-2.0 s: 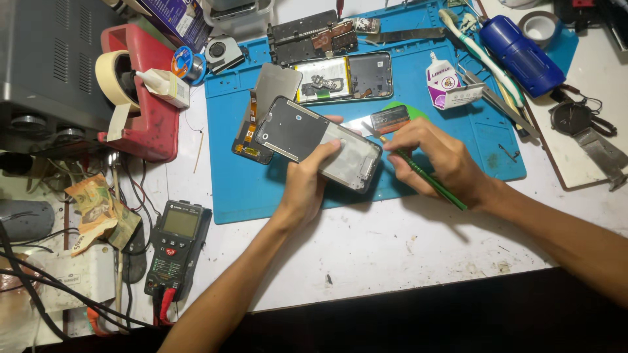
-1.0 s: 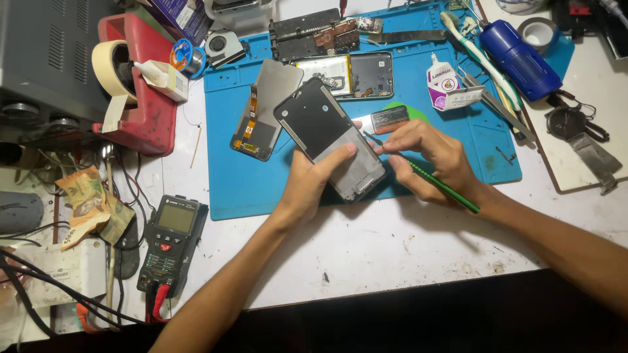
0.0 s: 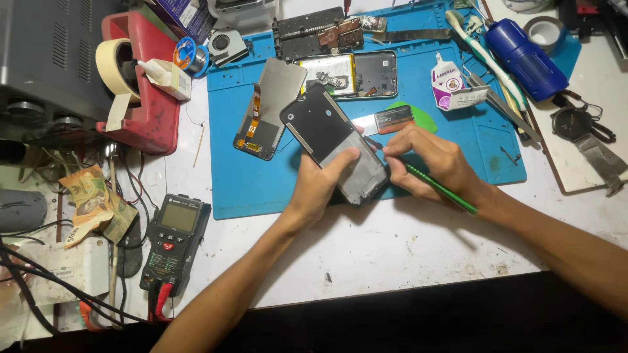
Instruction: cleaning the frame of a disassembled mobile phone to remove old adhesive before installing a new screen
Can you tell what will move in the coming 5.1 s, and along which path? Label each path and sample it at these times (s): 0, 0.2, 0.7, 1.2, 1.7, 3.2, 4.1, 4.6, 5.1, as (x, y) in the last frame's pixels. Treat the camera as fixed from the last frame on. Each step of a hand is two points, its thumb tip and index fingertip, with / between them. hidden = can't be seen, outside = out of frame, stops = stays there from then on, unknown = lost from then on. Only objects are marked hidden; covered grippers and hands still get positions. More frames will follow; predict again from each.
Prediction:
black and silver phone frame: (334, 144) (336, 145) (334, 146) (335, 147) (336, 149) (343, 157) (346, 164) (356, 172) (365, 183)
left hand: (364, 151)/(361, 132) (368, 154)/(366, 132) (364, 150)/(363, 128) (364, 152)/(362, 131) (361, 150)/(361, 138) (358, 135)/(357, 127) (363, 142)/(362, 130) (372, 157)/(377, 147) (388, 170)/(388, 165)

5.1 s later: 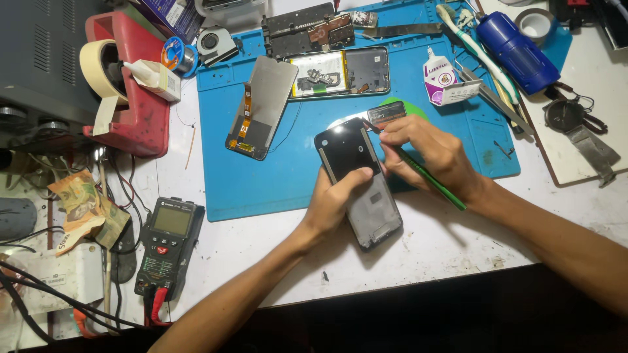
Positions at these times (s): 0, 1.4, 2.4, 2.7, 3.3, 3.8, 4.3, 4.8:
black and silver phone frame: (358, 181) (366, 189) (361, 194) (364, 193) (364, 191) (356, 197) (355, 202) (369, 210)
green-handled craft knife: (415, 166) (415, 175) (416, 173) (413, 177) (411, 176) (416, 173) (430, 166) (415, 152)
left hand: (381, 168)/(381, 162) (366, 156)/(359, 118) (359, 159)/(363, 122) (360, 159)/(362, 123) (358, 160)/(358, 125) (360, 159)/(365, 136) (363, 163)/(369, 142) (373, 179)/(376, 132)
right hand: (383, 143)/(385, 141) (378, 150)/(384, 149) (380, 151)/(387, 151) (379, 153)/(386, 154) (379, 154)/(384, 151) (379, 154)/(384, 154) (388, 152)/(390, 153) (375, 144)/(373, 139)

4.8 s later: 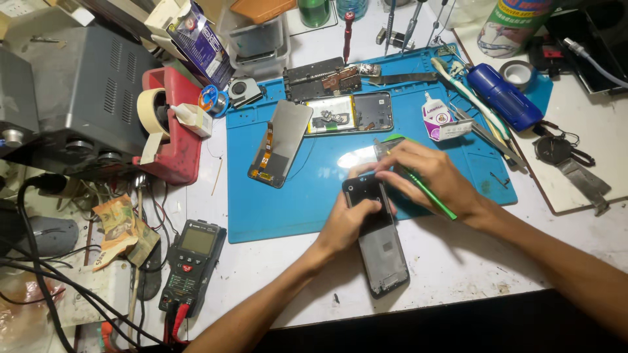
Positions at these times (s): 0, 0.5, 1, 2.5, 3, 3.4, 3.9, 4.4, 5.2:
black and silver phone frame: (376, 233) (375, 233) (366, 220) (357, 213) stops
green-handled craft knife: (415, 180) (402, 185) (417, 180) (426, 190) (425, 190) (424, 190) (433, 187) (438, 186) (445, 188)
left hand: (379, 205)/(381, 164) (379, 207)/(383, 168) (371, 192)/(372, 168) (367, 179)/(366, 172) (367, 176)/(355, 172) (368, 178)/(357, 173) (373, 178)/(360, 172) (373, 190)/(382, 173) (374, 182)/(369, 170)
right hand: (380, 174)/(378, 169) (377, 175)/(390, 172) (387, 171)/(392, 174) (394, 176)/(399, 176) (394, 175)/(399, 176) (393, 175)/(399, 176) (396, 178)/(400, 179) (402, 178)/(406, 177) (407, 178)/(411, 178)

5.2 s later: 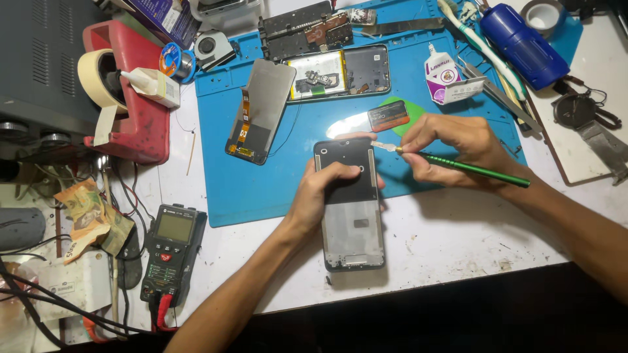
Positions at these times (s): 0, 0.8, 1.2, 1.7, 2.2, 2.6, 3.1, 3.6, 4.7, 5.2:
black and silver phone frame: (349, 202) (347, 203) (350, 205) (350, 206) (350, 206) (351, 206) (350, 206) (349, 205) (357, 192) (353, 179)
green-handled craft knife: (450, 164) (436, 164) (444, 163) (444, 162) (448, 162) (437, 163) (433, 165) (450, 162) (436, 146) (430, 160)
left hand: (366, 164)/(360, 146) (359, 170)/(370, 154) (358, 176)/(377, 143) (358, 178)/(376, 138) (358, 178)/(377, 139) (361, 180)/(378, 139) (360, 182)/(377, 140) (356, 178)/(376, 136) (357, 163)/(349, 129) (346, 162)/(319, 124)
right hand: (405, 153)/(410, 153) (395, 153)/(400, 154) (399, 151)/(405, 152) (397, 152)/(401, 152) (398, 151)/(405, 150) (394, 153)/(401, 153) (391, 155)/(396, 154) (402, 148)/(407, 145) (399, 127)/(387, 125) (393, 151)/(392, 148)

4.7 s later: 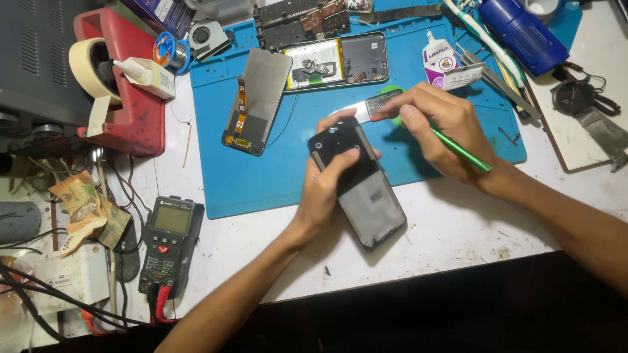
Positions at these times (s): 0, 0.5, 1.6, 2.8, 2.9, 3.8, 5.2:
black and silver phone frame: (357, 180) (353, 167) (367, 174) (360, 172) (360, 171) (365, 173) (363, 168)
green-handled craft knife: (437, 133) (430, 148) (395, 165) (405, 168) (405, 167) (402, 160) (427, 172)
left hand: (357, 151)/(349, 117) (346, 151)/(319, 113) (365, 155)/(361, 127) (358, 153)/(355, 122) (358, 153)/(356, 120) (360, 156)/(357, 119) (358, 154)/(353, 124)
right hand: (399, 114)/(388, 114) (393, 140)/(392, 136) (369, 151)/(368, 148) (381, 155)/(379, 151) (380, 154)/(380, 151) (377, 148)/(378, 150) (393, 150)/(395, 154)

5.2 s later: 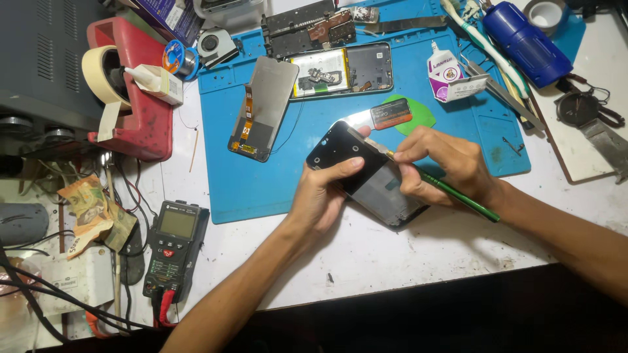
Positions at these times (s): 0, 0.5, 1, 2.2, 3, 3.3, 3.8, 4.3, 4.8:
black and silver phone frame: (368, 176) (369, 176) (370, 175) (375, 181) (356, 204) (355, 209) (358, 216) (359, 218) (365, 224)
green-handled craft knife: (432, 180) (434, 182) (428, 179) (430, 177) (444, 155) (441, 166) (434, 161) (445, 162) (429, 159)
left hand: (364, 162)/(359, 132) (366, 162)/(361, 132) (367, 163)/(362, 131) (374, 165)/(372, 134) (368, 179)/(386, 155) (373, 186)/(389, 163) (379, 197)/(392, 177) (379, 202)/(396, 171) (389, 210)/(397, 199)
right hand: (399, 159)/(400, 162) (399, 157)/(402, 163) (397, 154)/(398, 158) (393, 154)/(396, 153) (404, 150)/(406, 139) (397, 163)/(402, 153) (395, 162)/(399, 155) (401, 163)/(405, 157) (386, 160)/(374, 149)

